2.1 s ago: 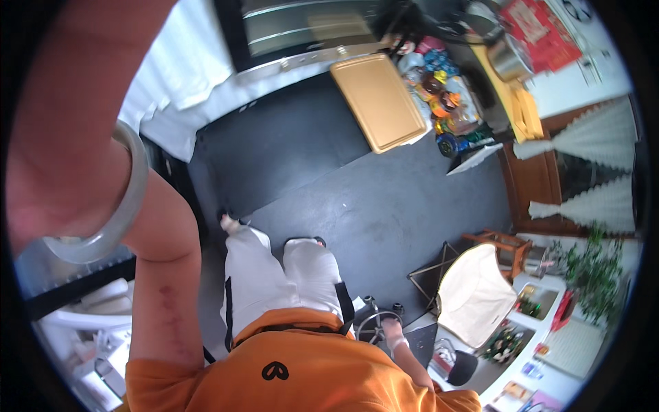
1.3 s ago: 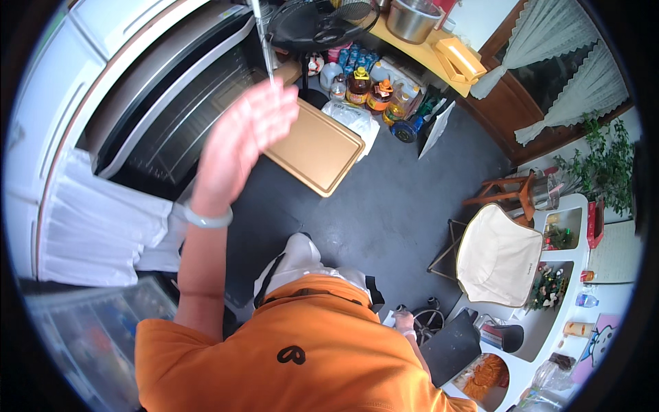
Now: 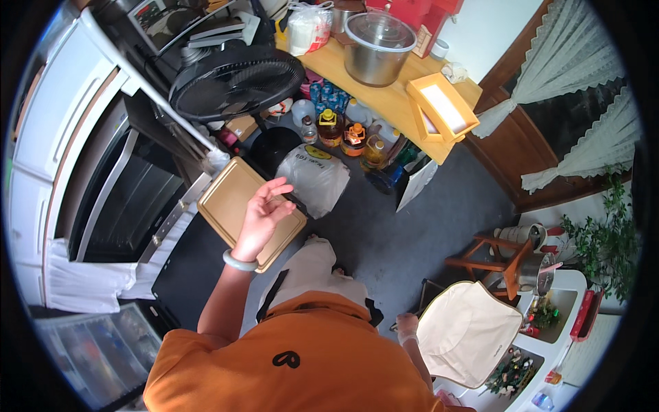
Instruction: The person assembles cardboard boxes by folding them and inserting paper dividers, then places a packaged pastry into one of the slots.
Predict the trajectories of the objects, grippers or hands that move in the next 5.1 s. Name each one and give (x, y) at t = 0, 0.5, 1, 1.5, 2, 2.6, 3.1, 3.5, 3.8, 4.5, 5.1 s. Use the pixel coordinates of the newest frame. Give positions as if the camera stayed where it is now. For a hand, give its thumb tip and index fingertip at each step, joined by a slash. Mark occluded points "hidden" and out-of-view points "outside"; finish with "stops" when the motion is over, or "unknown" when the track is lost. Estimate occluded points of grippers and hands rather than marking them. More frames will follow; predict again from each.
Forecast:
yellow cardboard box tray: (444, 105) (444, 105) (438, 115) (448, 116) (433, 120) (435, 107) stops
white plastic bag with smiley face: (314, 177) (314, 177) (314, 177) (314, 177) (314, 177) (314, 177) (314, 177) (316, 176) (316, 170) (315, 197) (313, 194)
left hand: (287, 205)/(286, 179) (291, 144)/(289, 122) (334, 135)/(320, 122) (355, 129)/(338, 120) (359, 133)/(343, 123) (353, 257)/(335, 257) (363, 270)/(341, 280) (358, 272)/(339, 279) (355, 268)/(338, 274) stops
right hand: (398, 317)/(399, 320) (418, 272)/(421, 272) (464, 122)/(468, 117) (471, 113)/(470, 114) (456, 111)/(456, 103) (381, 178)/(375, 173) (312, 202)/(311, 197) (300, 199)/(301, 195) (317, 158)/(316, 157) (308, 191)/(308, 189) (321, 204)/(320, 192)

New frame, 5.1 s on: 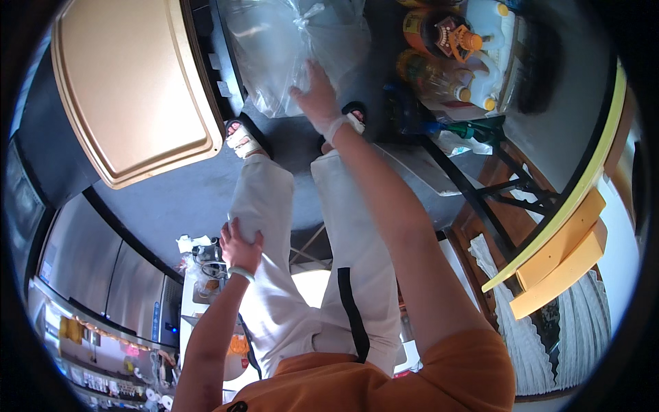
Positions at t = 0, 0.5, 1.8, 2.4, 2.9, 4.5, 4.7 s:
plastic pack of flat cardboard blanks: hidden hidden hidden hidden (530, 125) (548, 193) (551, 215)
left hand: (257, 235)/(235, 219) (241, 230)/(221, 211) (346, 283)/(346, 257) (372, 286)/(369, 263) (378, 305)/(371, 287) (377, 302)/(373, 284) (378, 300)/(376, 281)
right hand: (289, 91)/(308, 61) (304, 192)/(309, 193) (399, 260)/(397, 256) (511, 180)/(509, 178) (518, 134)/(522, 132) (540, 197)/(545, 198) (541, 220)/(545, 220)

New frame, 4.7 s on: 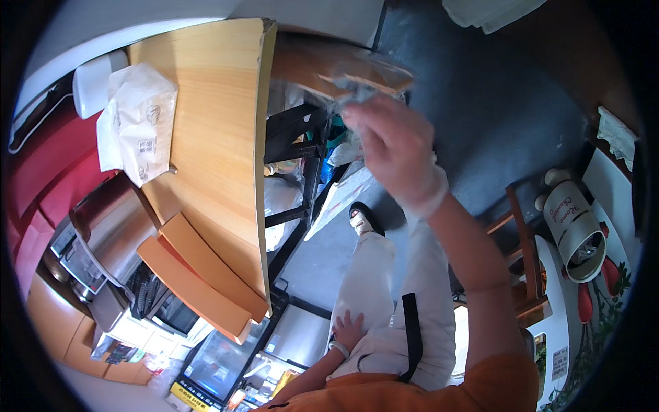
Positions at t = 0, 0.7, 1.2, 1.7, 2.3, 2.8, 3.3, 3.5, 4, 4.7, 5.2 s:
plastic pack of flat cardboard blanks: (335, 70) outside outside outside (264, 381) (223, 359) (241, 290) (245, 286) (252, 277) (250, 279) (244, 283)
white box sleeve with yellow flower print: hidden hidden hidden hidden hidden (215, 353) (234, 283) (238, 278) (244, 269) (245, 271) (238, 276)
left hand: (369, 331)/(361, 314) (354, 309)/(347, 293) (322, 336)/(310, 318) (311, 366)/(326, 339) (268, 354)/(273, 357) (231, 351)/(228, 346) (267, 296)/(270, 290) (272, 297)/(275, 291) (272, 293)/(277, 290) (272, 289)/(269, 286) (268, 292)/(266, 292)
right hand: (353, 118)/(346, 110) outside outside outside (267, 410)/(268, 410) (221, 374)/(220, 374) (251, 298)/(252, 296) (248, 283)/(250, 278) (263, 262)/(264, 260) (268, 266)/(270, 264) (255, 277)/(252, 274)

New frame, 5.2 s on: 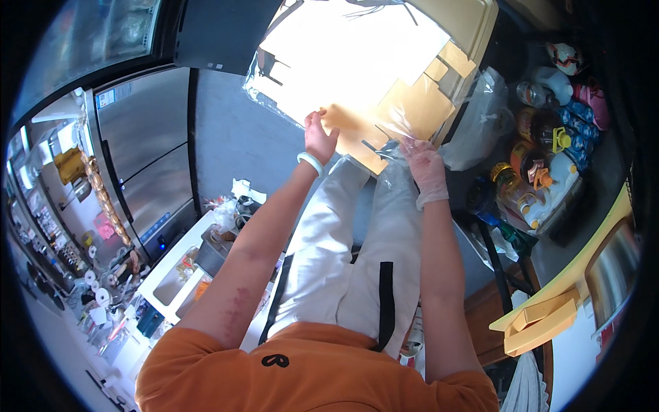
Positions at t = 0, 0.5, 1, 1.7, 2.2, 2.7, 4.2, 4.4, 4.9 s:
plastic pack of flat cardboard blanks: (360, 77) (361, 74) (362, 71) (359, 78) (359, 79) (354, 81) (361, 60) stops
white box sleeve with yellow flower print: (360, 43) (361, 43) (365, 45) (375, 58) (378, 61) (397, 81) (500, 144) (259, 169) (126, 170)
left hand: (337, 130)/(324, 112) (282, 89)/(267, 75) (271, 78)/(257, 64) (312, 56)/(293, 34) (323, 63)/(301, 35) (329, 68)/(310, 34) (456, 238)/(516, 247) (192, 200)/(221, 159) (119, 190)/(123, 186)
right hand: (417, 151)/(415, 134) (418, 88)/(417, 79) (412, 81)/(414, 86) (426, 110)/(435, 104) (430, 112)/(432, 113) (446, 134)/(444, 132) (524, 320)/(520, 304) (489, 317)/(508, 286) (533, 312)/(530, 319)

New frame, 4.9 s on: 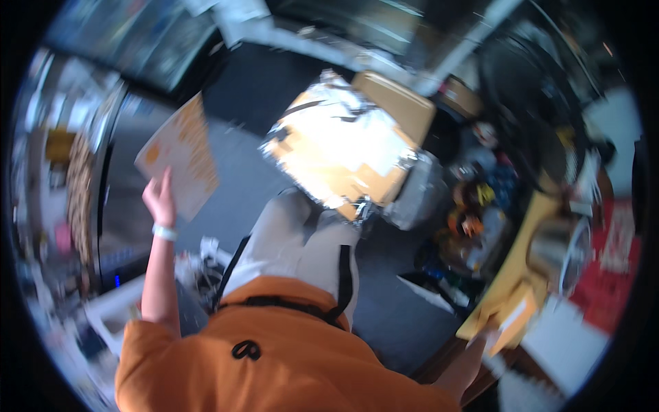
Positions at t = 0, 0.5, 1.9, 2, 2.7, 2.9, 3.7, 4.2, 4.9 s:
yellow cardboard box tray: (512, 319) (455, 263) (246, 91) stops
white box sleeve with yellow flower print: (182, 157) (166, 139) (212, 117) (199, 97) (202, 111) (221, 116) (229, 105) stops
left hand: (168, 169)/(168, 170) (150, 145)/(155, 144) (209, 123)/(208, 119) (193, 110)/(193, 105) (195, 120)/(196, 116) (212, 133)/(214, 130) (223, 119)/(215, 98) (221, 115)/(220, 106) (219, 128)/(223, 121)
right hand: (494, 317)/(494, 326) (433, 286)/(441, 285) (228, 119)/(223, 113) (208, 106)/(213, 98) (216, 120)/(211, 117) (238, 131)/(231, 129) (237, 118)/(244, 100) (238, 115)/(235, 105) (236, 128)/(233, 119)

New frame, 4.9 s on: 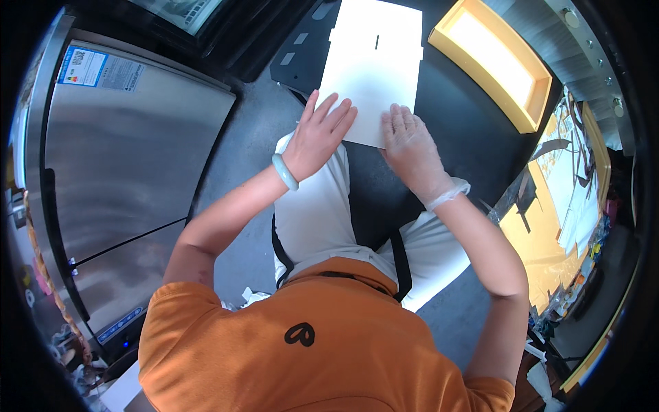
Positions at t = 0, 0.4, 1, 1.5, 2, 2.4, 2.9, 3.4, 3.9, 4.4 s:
white box sleeve with yellow flower print: (373, 74) (369, 52) (386, 126) (383, 136) (386, 135) (401, 88) (413, 68) (408, 74) (389, 79) (385, 82)
left hand: (335, 124)/(353, 109) (331, 92)/(347, 79) (386, 33)/(391, 16) (370, 80)/(379, 68) (365, 87)/(381, 74) (360, 14)/(353, 11) (360, 116)/(317, 42) (363, 115)/(363, 70) (354, 94)/(353, 74) (351, 94)/(349, 94)
right hand: (393, 135)/(388, 111) (399, 103)/(394, 99) (453, 84)/(450, 45) (415, 85)/(416, 87) (415, 96)/(417, 98) (432, 117)/(444, 97) (462, 103)/(473, 75) (442, 138)/(448, 92) (425, 103)/(428, 84) (421, 104)/(419, 98)

